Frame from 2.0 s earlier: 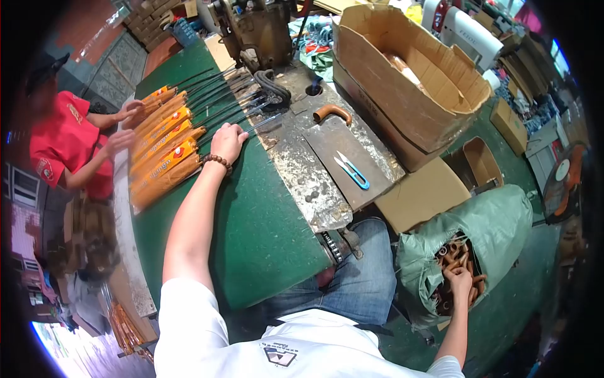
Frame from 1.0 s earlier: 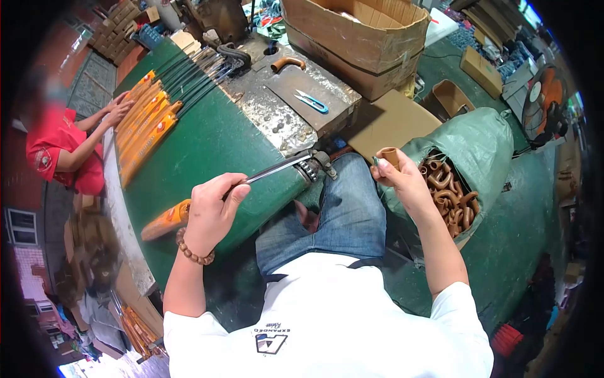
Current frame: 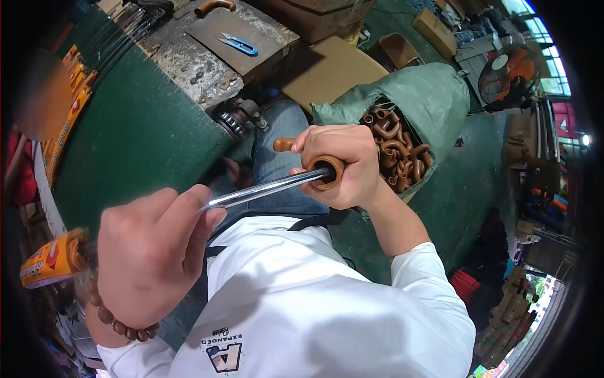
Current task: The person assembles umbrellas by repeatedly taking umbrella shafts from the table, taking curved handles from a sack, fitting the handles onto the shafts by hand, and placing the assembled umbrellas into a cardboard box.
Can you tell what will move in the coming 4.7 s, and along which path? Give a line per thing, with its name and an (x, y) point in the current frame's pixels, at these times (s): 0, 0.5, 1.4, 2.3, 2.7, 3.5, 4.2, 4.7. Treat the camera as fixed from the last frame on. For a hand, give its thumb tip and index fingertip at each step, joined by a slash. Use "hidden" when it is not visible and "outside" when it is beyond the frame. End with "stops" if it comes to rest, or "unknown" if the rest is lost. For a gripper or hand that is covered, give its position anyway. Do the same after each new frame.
orange sleeved umbrella: (61, 257) (67, 241) (144, 191) hidden hidden hidden hidden hidden
orange sleeved umbrella: (72, 115) (72, 115) (72, 115) (72, 115) (72, 115) (73, 146) (81, 192) (86, 216)
brown curved handle: (321, 165) (293, 170) hidden hidden hidden hidden hidden hidden
left hand: (203, 209)/(199, 206) (224, 201)/(219, 200) (246, 195)/(251, 141) (139, 87)/(132, 74) (131, 64)/(122, 54) unknown
right hand: (298, 178)/(314, 174) (289, 181)/(295, 176) (239, 188)/(235, 178) (387, 107)/(390, 104) (393, 147)/(395, 140) unknown

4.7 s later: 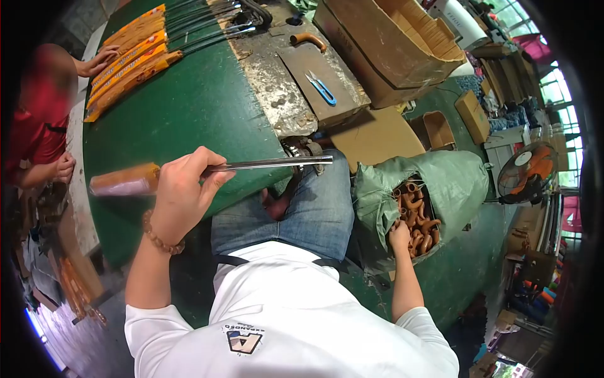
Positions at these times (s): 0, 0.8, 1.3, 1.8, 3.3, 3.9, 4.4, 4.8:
orange sleeved umbrella: (137, 180) (144, 186) (149, 202) (118, 219) (222, 139) hidden hidden hidden
orange sleeved umbrella: (140, 76) (140, 76) (140, 76) (140, 76) (140, 76) (140, 76) (142, 72) (139, 107)
brown curved handle: hidden hidden (378, 207) (371, 219) (351, 187) hidden hidden hidden
left hand: (228, 175)/(221, 169) (243, 186)/(240, 179) (271, 206)/(268, 194) (283, 226)/(281, 214) (335, 247)/(355, 209) (232, 88)/(231, 73) (211, 38)/(207, 33) (227, 66)/(221, 65)
right hand: (394, 227)/(398, 226) (398, 222)/(397, 224) (361, 212)/(372, 208) (347, 220)/(363, 223) (341, 193)/(342, 188) (438, 140)/(442, 138) (399, 217)/(400, 205) (393, 208)/(393, 207)

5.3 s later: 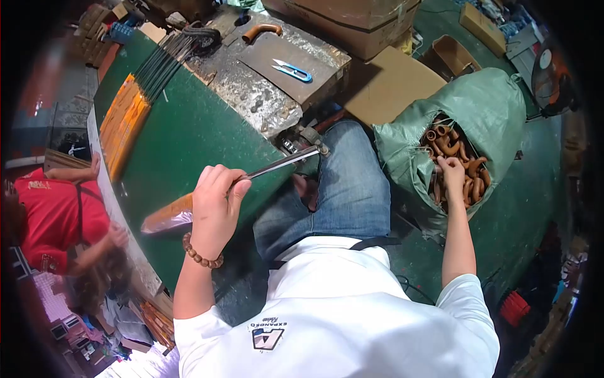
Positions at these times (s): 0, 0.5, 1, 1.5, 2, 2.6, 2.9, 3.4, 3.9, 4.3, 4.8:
orange sleeved umbrella: (176, 214) (172, 232) (180, 235) (161, 253) (153, 260) (182, 221) (209, 230) (218, 230) (188, 152) outside hidden
orange sleeved umbrella: hidden (129, 141) (129, 141) (129, 141) (129, 141) (129, 141) (129, 141) (129, 141) (129, 141) (129, 141) (141, 140)
brown curved handle: hidden hidden (417, 156) (382, 203) (380, 208) (371, 199) (306, 210) (302, 216) (342, 138) outside hidden
left hand: (246, 183)/(243, 178) (250, 200)/(241, 198) (258, 212)/(255, 202) (280, 237)/(277, 228) (291, 237)/(288, 231) (246, 208)/(241, 206) (278, 211)/(274, 212) (287, 218)/(286, 214) (321, 263)/(314, 214) (236, 160)/(224, 135) (181, 86)/(175, 89)
right hand: (437, 162)/(439, 165) (452, 156)/(449, 151) (408, 161)/(407, 156) (357, 210)/(372, 208) (363, 211)/(372, 210) (365, 204)/(370, 202) (311, 207)/(311, 208) (307, 212)/(307, 214) (339, 151)/(335, 146) outside (441, 173)/(442, 160)

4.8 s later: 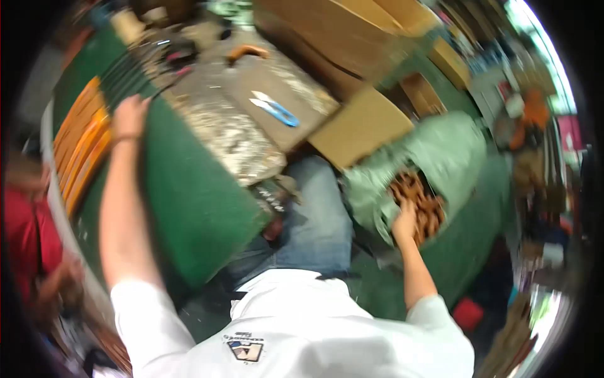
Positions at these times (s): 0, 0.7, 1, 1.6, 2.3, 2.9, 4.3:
orange sleeved umbrella: (97, 161) (141, 257) (149, 276) (157, 295) (135, 323) (150, 276) (240, 68)
brown curved handle: hidden hidden (417, 199) (363, 246) (358, 258) (339, 240) (399, 141)
left hand: (146, 102)/(139, 103) (216, 241)/(214, 233) (237, 266)/(230, 260) (254, 291)/(252, 284) (271, 307)/(264, 308) (253, 269)/(244, 259) (219, 287)/(187, 263)
right hand: (400, 212)/(403, 200) (401, 192)/(407, 187) (410, 204)/(408, 200) (347, 253)/(358, 250) (342, 263)/(352, 263) (338, 243)/(342, 242) (384, 156)/(379, 142)

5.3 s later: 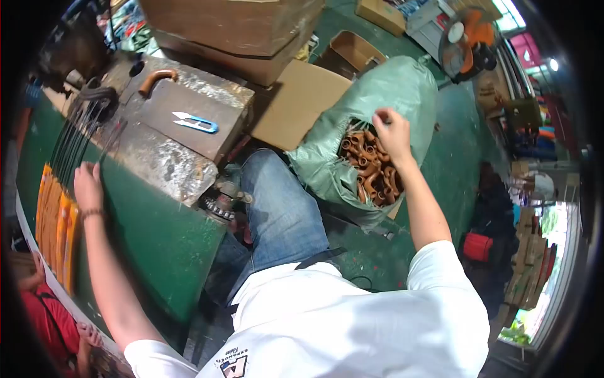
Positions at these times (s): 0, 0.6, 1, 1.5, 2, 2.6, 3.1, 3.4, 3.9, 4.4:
orange sleeved umbrella: (70, 236) (121, 301) (140, 323) (169, 350) outside outside (147, 347) (141, 335) (126, 323) (155, 291)
brown curved handle: hidden hidden hidden (358, 202) (348, 236) (324, 251) (302, 247) (309, 236) (298, 230) (249, 268)
left hand: (94, 167)/(90, 168) (164, 244)/(160, 236) (194, 279)/(188, 271) (230, 299)/(224, 291) (260, 323)/(256, 315) (261, 308)/(257, 301) (251, 291)/(245, 286) (226, 293)/(213, 280) (171, 278)/(169, 294) (234, 273)/(230, 277)
right hand: (373, 120)/(375, 116) (357, 144)/(363, 142) (364, 151)/(365, 152) (335, 211)/(348, 208) (324, 242)/(342, 241) (322, 239)/(328, 241) (304, 244)/(306, 246) (310, 236)/(311, 237) (302, 232)/(302, 233) (254, 273)/(254, 274)

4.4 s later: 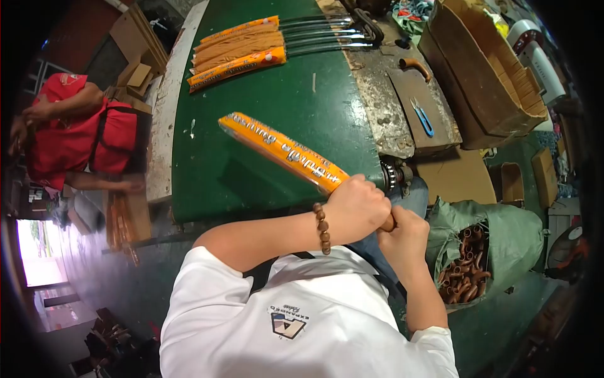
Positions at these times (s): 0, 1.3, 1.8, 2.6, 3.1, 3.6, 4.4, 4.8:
orange sleeved umbrella: (297, 159) hidden hidden (499, 79) hidden hidden hidden hidden
orange sleeved umbrella: (247, 64) (247, 64) (247, 64) (255, 75) (265, 123) (266, 137) (215, 161) (199, 149)
brown curved handle: hidden hidden hidden hidden hidden (468, 234) (450, 246) (443, 246)
left hand: (373, 215)/(368, 214) (366, 168)/(370, 145) (355, 71)/(353, 58) (353, 67)/(346, 65) (377, 153)/(372, 147) (377, 177)/(379, 168) (403, 240)/(410, 230) (407, 239)/(400, 234)
right hand: (385, 229)/(387, 229) (525, 125)/(534, 119) (453, 256)/(457, 255) (462, 258)/(469, 257) (465, 249)/(463, 253) (460, 230)/(461, 231) (436, 240)/(445, 248) (434, 244)/(443, 247)

